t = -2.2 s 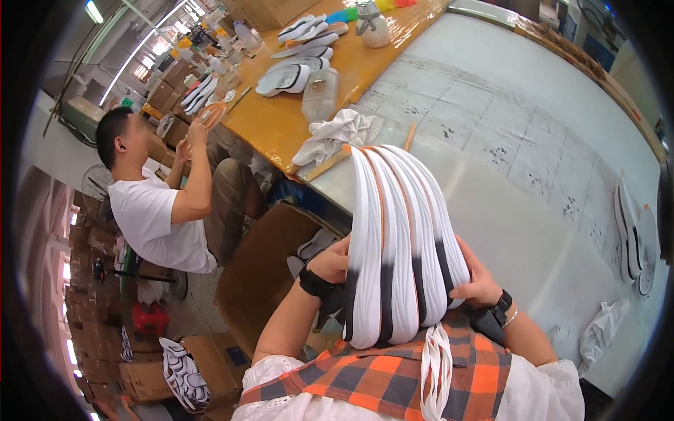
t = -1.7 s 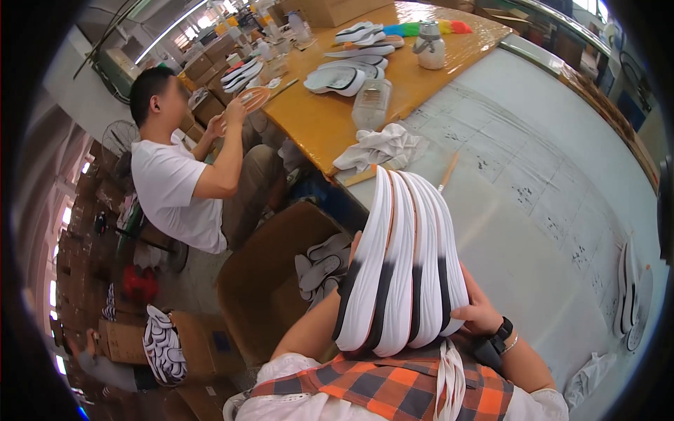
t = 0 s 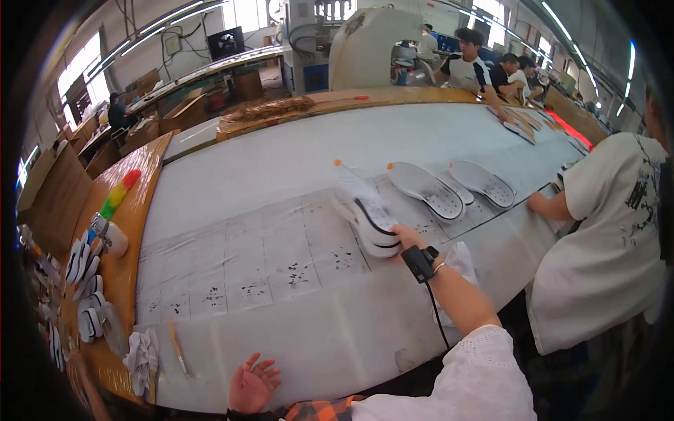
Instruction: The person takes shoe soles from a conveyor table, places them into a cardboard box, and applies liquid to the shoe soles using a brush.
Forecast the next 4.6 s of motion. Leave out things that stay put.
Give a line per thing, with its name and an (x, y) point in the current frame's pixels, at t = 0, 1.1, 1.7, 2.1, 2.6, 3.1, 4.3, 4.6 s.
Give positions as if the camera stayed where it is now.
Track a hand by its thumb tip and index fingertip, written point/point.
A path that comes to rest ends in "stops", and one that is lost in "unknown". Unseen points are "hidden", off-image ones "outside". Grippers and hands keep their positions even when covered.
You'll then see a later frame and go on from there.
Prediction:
pair of white shoe soles with black trim and orange tread: (366, 213) (264, 341) (274, 331) (283, 342) (266, 374) (239, 381) (235, 397) (235, 401)
pair of white shoe soles with black trim and orange tread: (430, 191) (438, 190) (410, 200) (314, 275) (304, 343) (325, 338) (252, 322) (251, 317)
left hand: (234, 366)/(258, 354) (244, 368)/(267, 362) (250, 350)/(274, 344) (271, 344)/(287, 330) (272, 368)/(260, 344) (285, 404)/(245, 352) (233, 365)/(246, 349) (226, 364)/(246, 352)
right hand: (388, 229)/(382, 230) (471, 195)/(475, 195) (432, 211)/(420, 215) (360, 321)/(342, 322) (331, 376)/(316, 362) (341, 367)/(325, 374) (258, 306)/(247, 318) (249, 298)/(242, 311)

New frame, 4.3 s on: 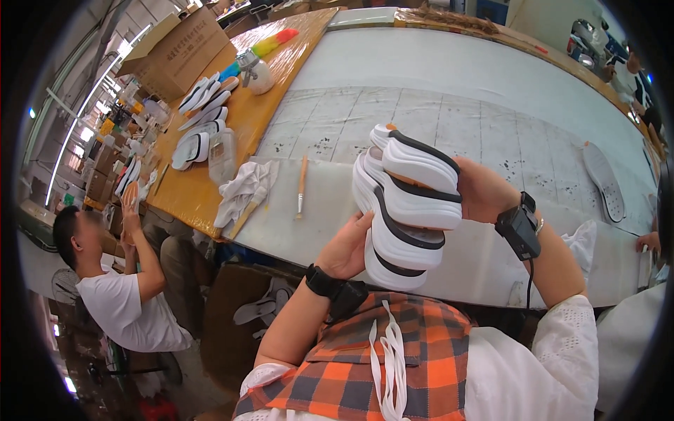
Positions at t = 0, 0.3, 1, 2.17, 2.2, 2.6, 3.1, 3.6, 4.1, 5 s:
pair of white shoe soles with black trim and orange tread: (395, 234) (401, 234) (393, 231) (363, 195) (362, 196) (349, 207) (322, 220) (283, 253) (215, 223) (219, 233)
pair of white shoe soles with black trim and orange tread: (416, 177) (418, 171) (410, 170) (453, 190) stops
left hand: (371, 213)/(387, 205) (366, 208)/(394, 205) (355, 206)/(388, 202) (311, 202)/(352, 183) (308, 208)/(351, 187) (329, 229)/(343, 213) (300, 239)/(326, 216) (264, 267)/(280, 254) (194, 231)/(205, 217) (197, 239)/(208, 227)
right hand: (446, 157)/(420, 168) (441, 145)/(418, 159) (435, 150)/(415, 162) (474, 233)/(474, 188) (460, 245)/(457, 197) (391, 296)/(384, 218) (396, 300)/(387, 215) (380, 296)/(361, 273) (400, 282)/(387, 269) (391, 288)/(377, 275)

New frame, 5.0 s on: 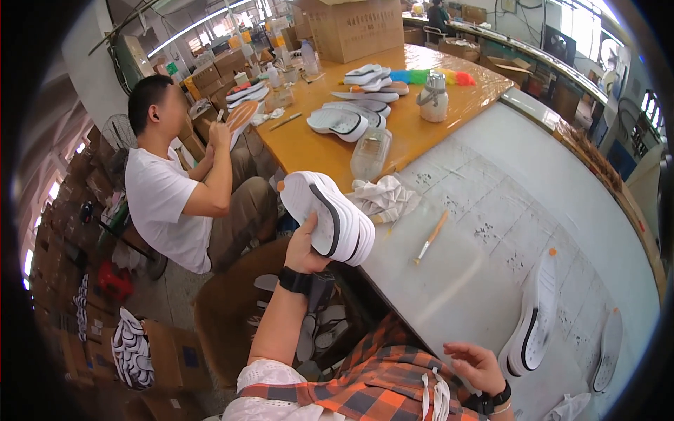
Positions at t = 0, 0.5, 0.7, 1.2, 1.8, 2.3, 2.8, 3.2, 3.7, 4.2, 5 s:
pair of white shoe soles with black trim and orange tread: (325, 217) (345, 283) (347, 288) (350, 292) (327, 261) (307, 150) stops
pair of white shoe soles with black trim and orange tread: (534, 316) (534, 316) (534, 316) (534, 316) (534, 316) (534, 316) (534, 316) (532, 319) (528, 290) (519, 304) (511, 291)
left hand: (314, 213)/(329, 209) (345, 285)/(354, 276) (351, 292)/(360, 285) (353, 294)/(361, 287) (328, 266)/(335, 257) (324, 191)/(325, 188) (481, 330)/(488, 324) (518, 324)/(524, 325) (507, 314)/(504, 267) (482, 349)/(498, 295) (501, 247)/(521, 260)
right hand: (455, 364)/(450, 348) (382, 311)/(387, 269) (367, 317)/(373, 271) (388, 292)/(383, 275) (424, 318)/(416, 310) (454, 346)/(445, 340) (573, 342)/(573, 332) (541, 352)/(550, 321) (537, 318)/(526, 309) (511, 334)/(501, 317) (544, 320)/(536, 286)

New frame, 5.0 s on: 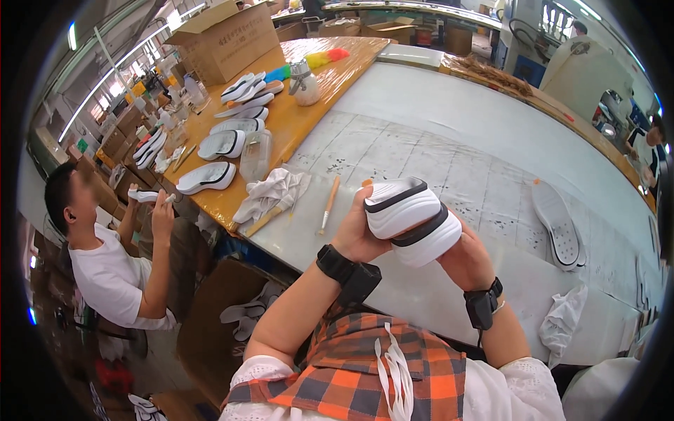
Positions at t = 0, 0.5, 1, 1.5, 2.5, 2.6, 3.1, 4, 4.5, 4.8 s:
pair of white shoe soles with black trim and orange tread: (411, 221) (392, 214) (379, 235) (294, 280) (305, 288) (303, 290) stops
small wooden-handled brush: (329, 204) (329, 204) (329, 204) (329, 204) (367, 220) (377, 237) (368, 267) (354, 242) (354, 247) (347, 247)
left hand: (376, 184)/(406, 188) (370, 229)/(382, 222) (360, 233)/(377, 230) (282, 272)/(312, 257) (299, 286)/(315, 282) (296, 283)/(312, 280) stops
right hand: (461, 235)/(441, 207) (424, 294)/(429, 229) (417, 307)/(418, 244) (362, 318)/(342, 278) (372, 229)/(371, 220) (377, 243)/(376, 235) (353, 282)/(353, 275) (339, 258)/(342, 255) (343, 261)/(352, 265) (337, 262)/(344, 266)

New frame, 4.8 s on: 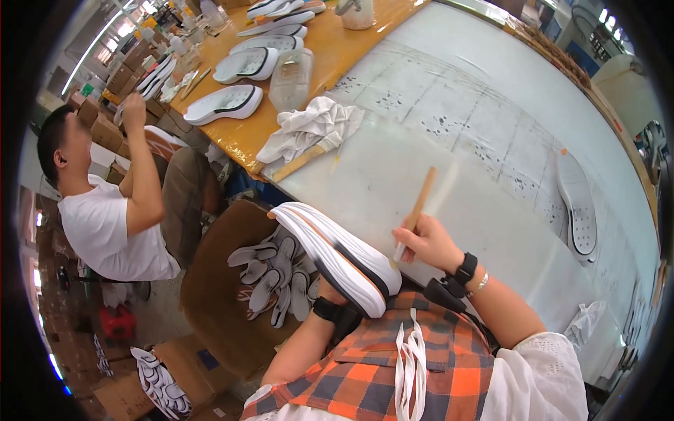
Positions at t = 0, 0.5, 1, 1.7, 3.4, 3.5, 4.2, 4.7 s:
pair of white shoe soles with black trim and orange tread: (338, 258) (337, 258) (337, 257) (335, 255) (515, 201) (516, 200) (419, 224) (444, 226)
small wooden-handled brush: (415, 214) (401, 210) (401, 213) (444, 255) (394, 154) stops
left hand: (328, 245)/(352, 237) (333, 248)/(356, 244) (336, 247)/(359, 244) (332, 244)/(349, 236) (483, 186)/(481, 171) (486, 193)/(481, 172) (418, 183)/(443, 179) (403, 201)/(445, 190)
right hand: (393, 227)/(399, 231) (380, 237)/(387, 238) (383, 243)/(390, 243) (422, 269)/(426, 268) (537, 212)/(505, 199) (536, 213)/(503, 200) (508, 266)/(503, 233) (521, 307)/(503, 233)

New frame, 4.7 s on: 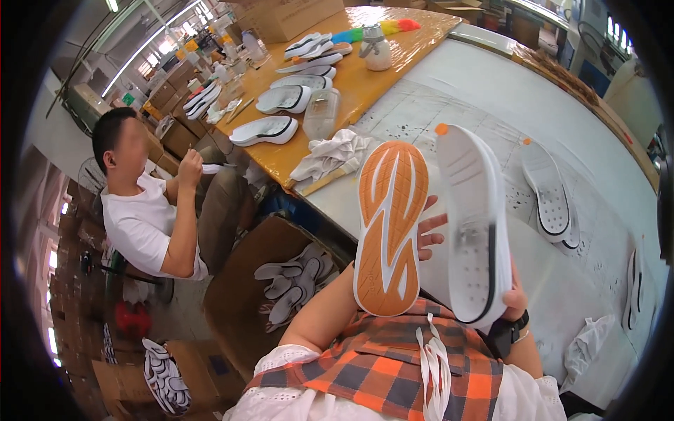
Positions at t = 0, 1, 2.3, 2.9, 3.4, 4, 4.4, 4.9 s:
pair of white shoe soles with black trim and orange tread: (550, 193) (541, 179) (476, 201) (473, 202) (392, 226) (338, 257) stops
small wooden-handled brush: (401, 177) (401, 177) (401, 177) (401, 177) (400, 178) (398, 178) (404, 195) (356, 240)
left hand: (397, 206)/(435, 201) (386, 206)/(421, 209) (482, 246)/(453, 176) (465, 239)/(447, 189) (363, 213)/(387, 210) (341, 276)/(327, 235) (354, 282)/(321, 240) (359, 282)/(329, 242)
right hand: (501, 298)/(489, 239) (549, 210)/(542, 205) (492, 271)/(478, 236) (487, 271)/(494, 234) (466, 254)/(456, 225) (405, 192)/(415, 184) (397, 200)/(401, 200) (356, 242)/(363, 238)

